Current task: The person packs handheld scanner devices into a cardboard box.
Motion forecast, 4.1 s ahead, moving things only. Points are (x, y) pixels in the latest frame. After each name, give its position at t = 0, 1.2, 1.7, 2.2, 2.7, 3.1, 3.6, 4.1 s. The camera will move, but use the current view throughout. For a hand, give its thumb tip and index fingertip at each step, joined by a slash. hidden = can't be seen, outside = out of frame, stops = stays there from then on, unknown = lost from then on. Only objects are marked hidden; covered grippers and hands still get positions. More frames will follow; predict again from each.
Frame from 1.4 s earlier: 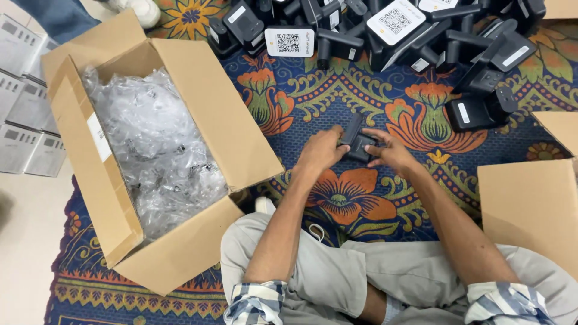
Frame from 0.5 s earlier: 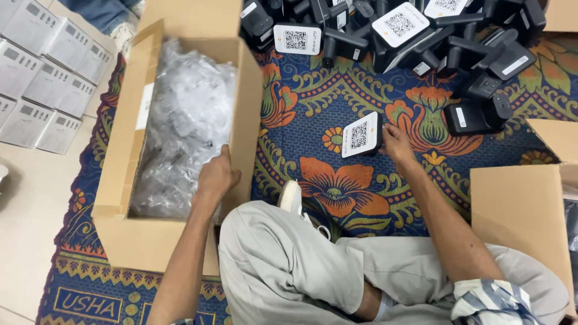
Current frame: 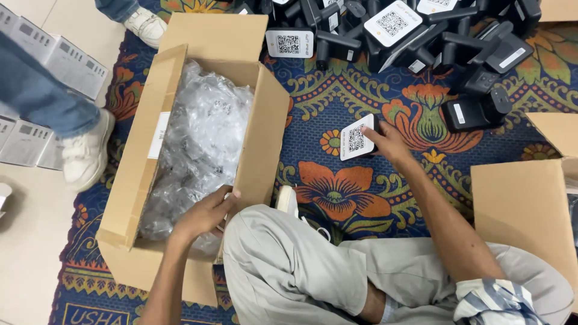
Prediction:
clear plastic bag: hidden (314, 110) (325, 138) (337, 134) (352, 132) (361, 124) (350, 121) (349, 125)
open cardboard box of plastic bags: (195, 158) (173, 160) stops
left hand: (238, 192)/(234, 191) (293, 93)/(292, 84) (319, 125)/(310, 115) (328, 125)/(320, 134) (343, 132)/(339, 116) (354, 133)/(333, 118) (332, 124)/(324, 113) (333, 128)/(326, 128)
right hand: (364, 128)/(364, 129) (355, 132)/(356, 132) (362, 139)/(357, 115) (365, 126)/(370, 111) (356, 141)/(360, 135) (378, 122)/(380, 116) (373, 123)/(373, 120) (349, 141)/(369, 144)

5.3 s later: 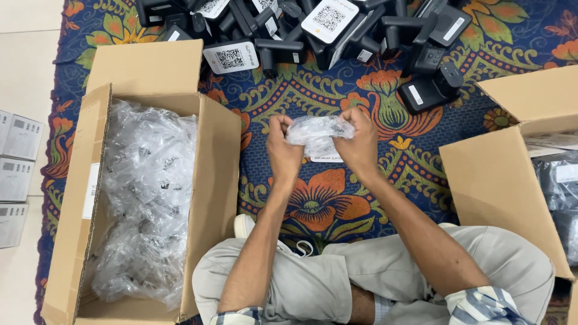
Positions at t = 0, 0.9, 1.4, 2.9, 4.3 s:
left hand: (300, 132)/(289, 124) (293, 132)/(287, 126) (295, 123)/(280, 110) (293, 127)/(276, 130) (297, 132)/(280, 114)
right hand: (336, 131)/(343, 122) (347, 116)/(356, 112) (334, 132)/(339, 132) (351, 122)/(361, 131) (332, 134)/(330, 119)

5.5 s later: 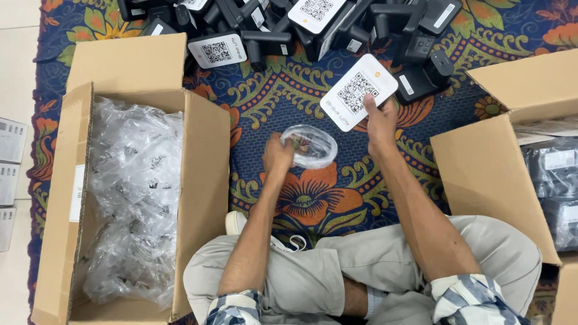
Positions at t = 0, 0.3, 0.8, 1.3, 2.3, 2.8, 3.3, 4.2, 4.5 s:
black scanner device with white QR code face: (359, 92) (327, 111) (318, 129) (315, 130) (325, 126) (311, 138) (316, 131) (323, 141) (321, 135)
clear plastic bag: (310, 146) (317, 158) (311, 162) (310, 163) (319, 159) (312, 164) (318, 156) (321, 140) (321, 129)
left hand: (288, 138)/(280, 135) (297, 140)/(292, 141) (291, 142)/(290, 141) (289, 144)/(286, 140) (306, 146)/(303, 143) (306, 146)/(291, 145) (308, 155)/(294, 141) (294, 139)/(292, 132) (291, 121)/(290, 115)
right hand: (367, 95)/(365, 91) (341, 103)/(329, 107) (326, 126)/(325, 126) (324, 130)/(324, 133) (330, 126)/(337, 115) (316, 157)/(326, 129) (322, 149)/(334, 123) (342, 114)/(342, 99) (341, 108)/(348, 92)

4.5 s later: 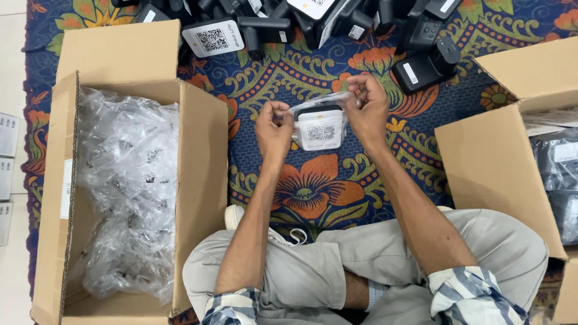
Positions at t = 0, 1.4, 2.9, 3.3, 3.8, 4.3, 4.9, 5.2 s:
black scanner device with white QR code face: (320, 128) (313, 122) (315, 144) (321, 141) (317, 138) (317, 138) (316, 138) (310, 133)
clear plastic bag: (320, 122) (313, 110) (312, 125) (318, 121) (317, 119) (316, 122) (314, 119) (310, 118)
left hand: (290, 114)/(288, 108) (276, 107)/(263, 91) (292, 111)/(299, 107) (306, 117)/(313, 117) (298, 114)/(302, 111) (296, 120)/(297, 107) (282, 119)/(285, 106) (271, 111)/(272, 105)
right hand: (341, 99)/(348, 83) (351, 86)/(352, 83) (318, 123)/(321, 118) (329, 103)/(332, 92) (365, 70)/(369, 69) (335, 110)/(345, 101) (329, 117)/(335, 96) (340, 95)/(360, 99)

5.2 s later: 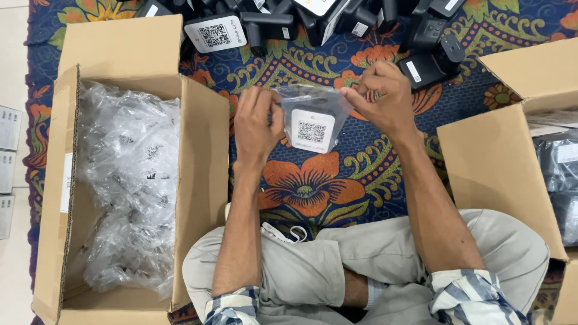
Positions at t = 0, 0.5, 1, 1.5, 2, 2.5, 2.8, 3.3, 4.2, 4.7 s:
black scanner device with white QR code face: (312, 130) (313, 132) (310, 142) (310, 146) (315, 146) (315, 148) (321, 144) (326, 142) (321, 145) (293, 117)
clear plastic bag: (312, 115) (319, 113) (310, 121) (308, 127) (315, 129) (315, 132) (322, 126) (333, 121) (324, 137) (296, 114)
left hand: (274, 107)/(275, 102) (305, 118)/(300, 99) (290, 105)/(299, 112) (287, 102)/(295, 110) (296, 117)/(300, 116) (300, 121)/(297, 121) (300, 117)/(303, 113) (329, 131)/(324, 111) (323, 139)/(324, 118) (276, 99)/(281, 95)
right hand: (344, 92)/(363, 96) (323, 128)/(334, 87) (316, 133)/(317, 114) (308, 141)/(307, 127) (314, 135)/(320, 116) (312, 137)/(316, 123) (318, 119)/(321, 106) (340, 93)/(335, 91) (328, 121)/(327, 122) (313, 106)/(315, 106)

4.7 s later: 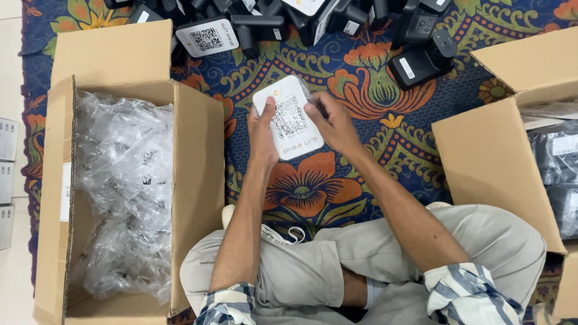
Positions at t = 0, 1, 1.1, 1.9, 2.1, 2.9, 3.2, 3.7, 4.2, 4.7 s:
black scanner device with white QR code face: (288, 117) (298, 124) (298, 125) (309, 131) (310, 126) (332, 104) (321, 114) (320, 120) (319, 127) (304, 103)
clear plastic bag: (291, 115) (300, 124) (300, 125) (309, 130) (310, 126) (329, 104) (318, 112) (318, 118) (319, 127) (307, 99)
left hand: (271, 100)/(275, 95) (269, 99)/(294, 99) (270, 100)/(295, 100) (279, 101)/(291, 106) (285, 100)/(294, 103) (296, 106)/(305, 102) (297, 108)/(298, 104) (290, 105)/(291, 112) (314, 113)/(303, 98) (286, 107)/(286, 92)
right hand: (307, 107)/(309, 105) (309, 111)/(304, 102) (310, 112)/(304, 104) (304, 108)/(305, 99) (309, 104)/(312, 95) (345, 80)/(343, 80) (328, 89)/(330, 85) (328, 93)/(322, 91) (320, 96)/(317, 94) (352, 88)/(329, 102)

